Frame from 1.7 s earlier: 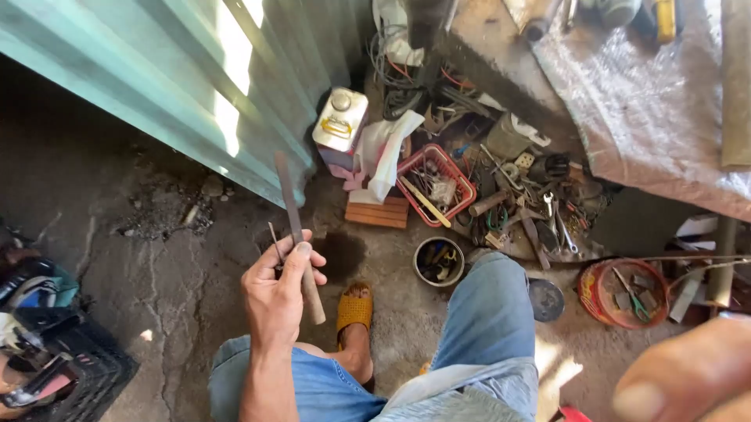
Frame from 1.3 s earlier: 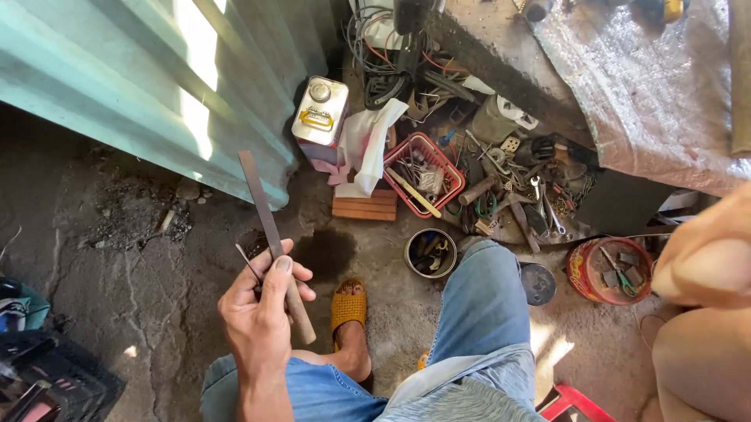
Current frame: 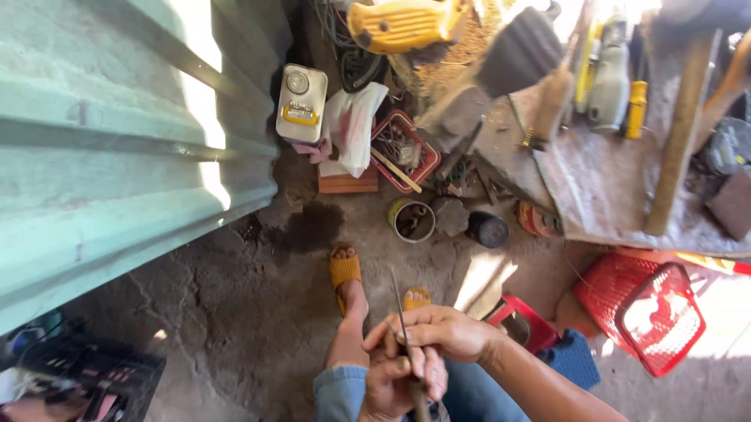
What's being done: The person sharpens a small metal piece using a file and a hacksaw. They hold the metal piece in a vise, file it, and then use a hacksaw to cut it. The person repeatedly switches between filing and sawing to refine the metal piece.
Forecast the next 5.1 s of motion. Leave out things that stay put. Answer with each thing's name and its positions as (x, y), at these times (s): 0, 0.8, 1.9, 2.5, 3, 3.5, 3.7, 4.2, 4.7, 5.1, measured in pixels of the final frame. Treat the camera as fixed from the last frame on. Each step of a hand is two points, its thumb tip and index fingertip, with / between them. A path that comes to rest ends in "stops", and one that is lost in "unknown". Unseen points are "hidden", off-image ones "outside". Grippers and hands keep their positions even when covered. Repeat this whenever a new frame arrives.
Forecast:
flat metal file with wooden handle: (406, 338) (458, 312) (589, 87) (495, 121) (568, 34) (569, 71) (554, 48) (549, 61) (541, 67) (536, 97)
small thin metal rod: hidden (452, 356) (578, 122) (587, 80) (582, 54) (576, 51) (569, 53) hidden hidden hidden
left hand: (410, 364)/(422, 375) (503, 396)/(502, 387) (590, 119)/(585, 116) (514, 152)/(478, 111) (559, 91)/(561, 17) (557, 130)/(573, 60) (531, 122)/(556, 56) (534, 127)/(556, 60) (524, 133)/(554, 65) (521, 155)/(548, 85)
right hand: (401, 340)/(382, 353) outside/(462, 350) (596, 208)/(573, 174) (625, 132)/(596, 108) (618, 105)/(590, 79) (599, 131)/(590, 55) (592, 137)/(588, 56) (589, 143)/(583, 58) (584, 149)/(581, 55) (589, 145)/(586, 49)

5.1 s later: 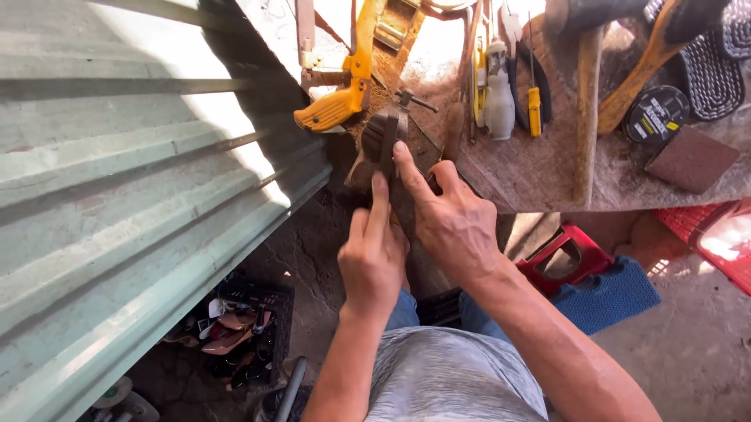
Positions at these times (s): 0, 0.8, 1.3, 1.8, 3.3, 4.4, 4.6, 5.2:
flat metal file with wooden handle: (384, 173) (386, 176) (347, 179) (385, 173) (390, 157) (388, 169) (383, 162) (383, 140)
left hand: (384, 205)/(382, 171) (381, 203)/(383, 167) (357, 219)/(349, 182) (384, 204)/(383, 174) (387, 201)/(389, 171) (388, 202)/(382, 172) (385, 205)/(379, 174) (380, 186)/(375, 153)

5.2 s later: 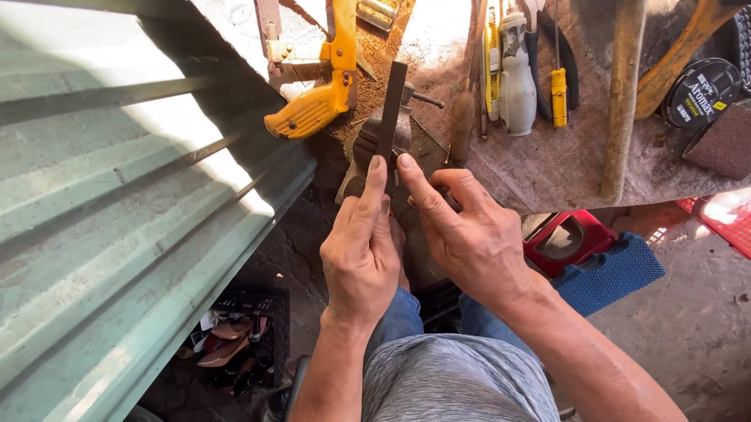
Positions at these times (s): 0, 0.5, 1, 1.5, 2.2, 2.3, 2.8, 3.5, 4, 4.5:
flat metal file with wooden handle: (383, 152) (386, 199) (390, 191) (395, 188) (391, 151) (393, 177) (392, 186) (339, 174) (377, 157) (382, 150)
left hand: (384, 209)/(374, 171) (396, 231)/(380, 202) (392, 229)/(384, 195) (398, 228)/(387, 195) (399, 209)/(387, 175) (394, 231)/(389, 196) (402, 232)/(389, 197) (360, 226)/(338, 190) (384, 209)/(371, 171) (390, 204)/(376, 169)

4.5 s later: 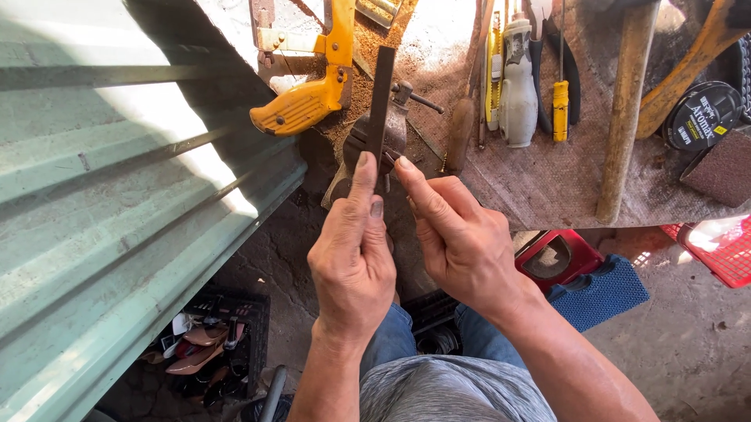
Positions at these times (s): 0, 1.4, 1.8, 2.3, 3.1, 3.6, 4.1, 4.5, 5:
flat metal file with wooden handle: (373, 149) (379, 206) (390, 145) (372, 151) (384, 145) (381, 196) (384, 201) (385, 153) (365, 116)
left hand: (378, 208)/(365, 168) (383, 253)/(369, 215) (387, 212)/(377, 172) (373, 217)/(354, 175) (386, 204)/(371, 164) (388, 229)/(376, 194) (393, 233)/(380, 199) (390, 224)/(380, 186) (377, 188)/(360, 148)
right hand: (418, 209)/(407, 168) (431, 194)/(404, 165) (432, 191)/(406, 166) (429, 197)/(405, 164) (423, 193)/(412, 152) (428, 192)/(403, 157) stops

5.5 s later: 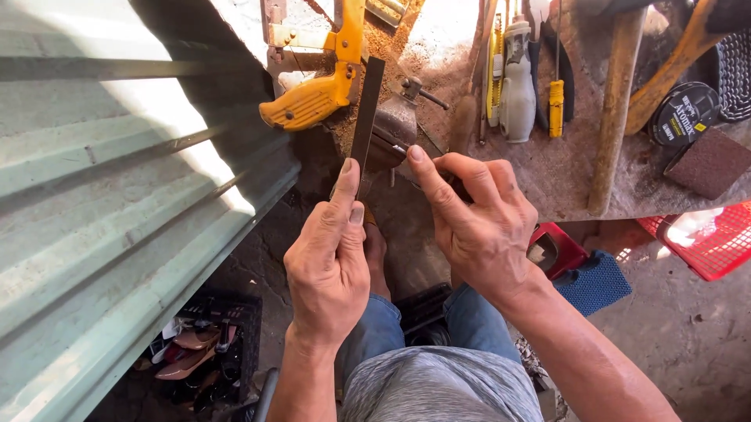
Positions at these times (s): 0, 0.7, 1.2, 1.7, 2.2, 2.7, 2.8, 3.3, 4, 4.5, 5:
flat metal file with wooden handle: (358, 157) (387, 166) (385, 196) (396, 198) (398, 192) (396, 180) (393, 145) (389, 149) (393, 139) (374, 157) (396, 194)
left hand: (358, 216)/(351, 174) (395, 216)/(381, 179) (396, 240)/(381, 204) (407, 229)/(390, 191) (407, 225)/(391, 188) (406, 217)/(390, 180) (405, 208)/(388, 170) (403, 215)/(387, 176) (402, 207)/(388, 168) (386, 213)/(368, 174) (400, 232)/(387, 195)
right hand: (436, 173)/(413, 152) (429, 203)/(412, 160) (438, 199)/(414, 160) (436, 196)/(414, 159) (439, 197)/(414, 158) (439, 194)/(414, 156) (439, 193)/(414, 156) (439, 195)/(416, 158) stops

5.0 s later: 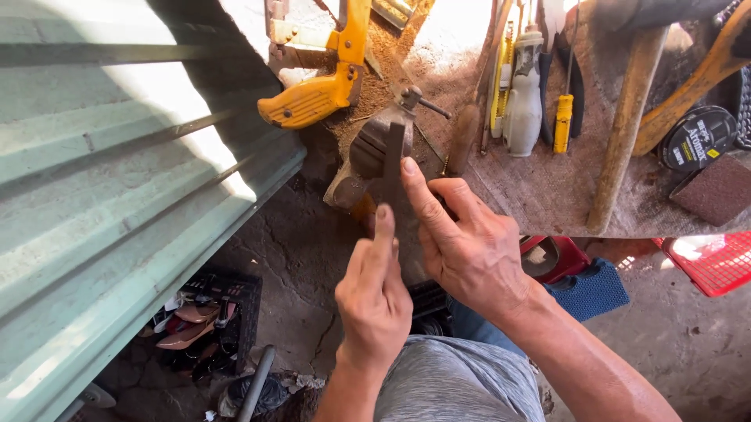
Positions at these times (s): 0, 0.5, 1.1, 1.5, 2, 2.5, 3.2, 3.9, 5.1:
flat metal file with wooden handle: (388, 202) (385, 205) (382, 198) (382, 173) (355, 165) (380, 192) (385, 159) (310, 199) (508, 222)
small thin metal rod: hidden hidden hidden (395, 157) (400, 161) (399, 159) (397, 157) (410, 195) (548, 252)
left hand: (391, 239)/(379, 203) (391, 239)/(378, 203) (388, 244)/(375, 210) (387, 225)/(373, 188) (360, 224)/(347, 184) (385, 239)/(373, 202) (386, 218)/(375, 180) (330, 242)/(290, 195) (546, 249)/(547, 234)
right hand: (428, 208)/(409, 165) (427, 209)/(406, 168) (421, 210)/(409, 167) (423, 211)/(408, 165) (431, 200)/(415, 168) (431, 197)/(408, 165) (427, 196)/(407, 165) (430, 217)/(418, 181) (563, 273)/(550, 251)

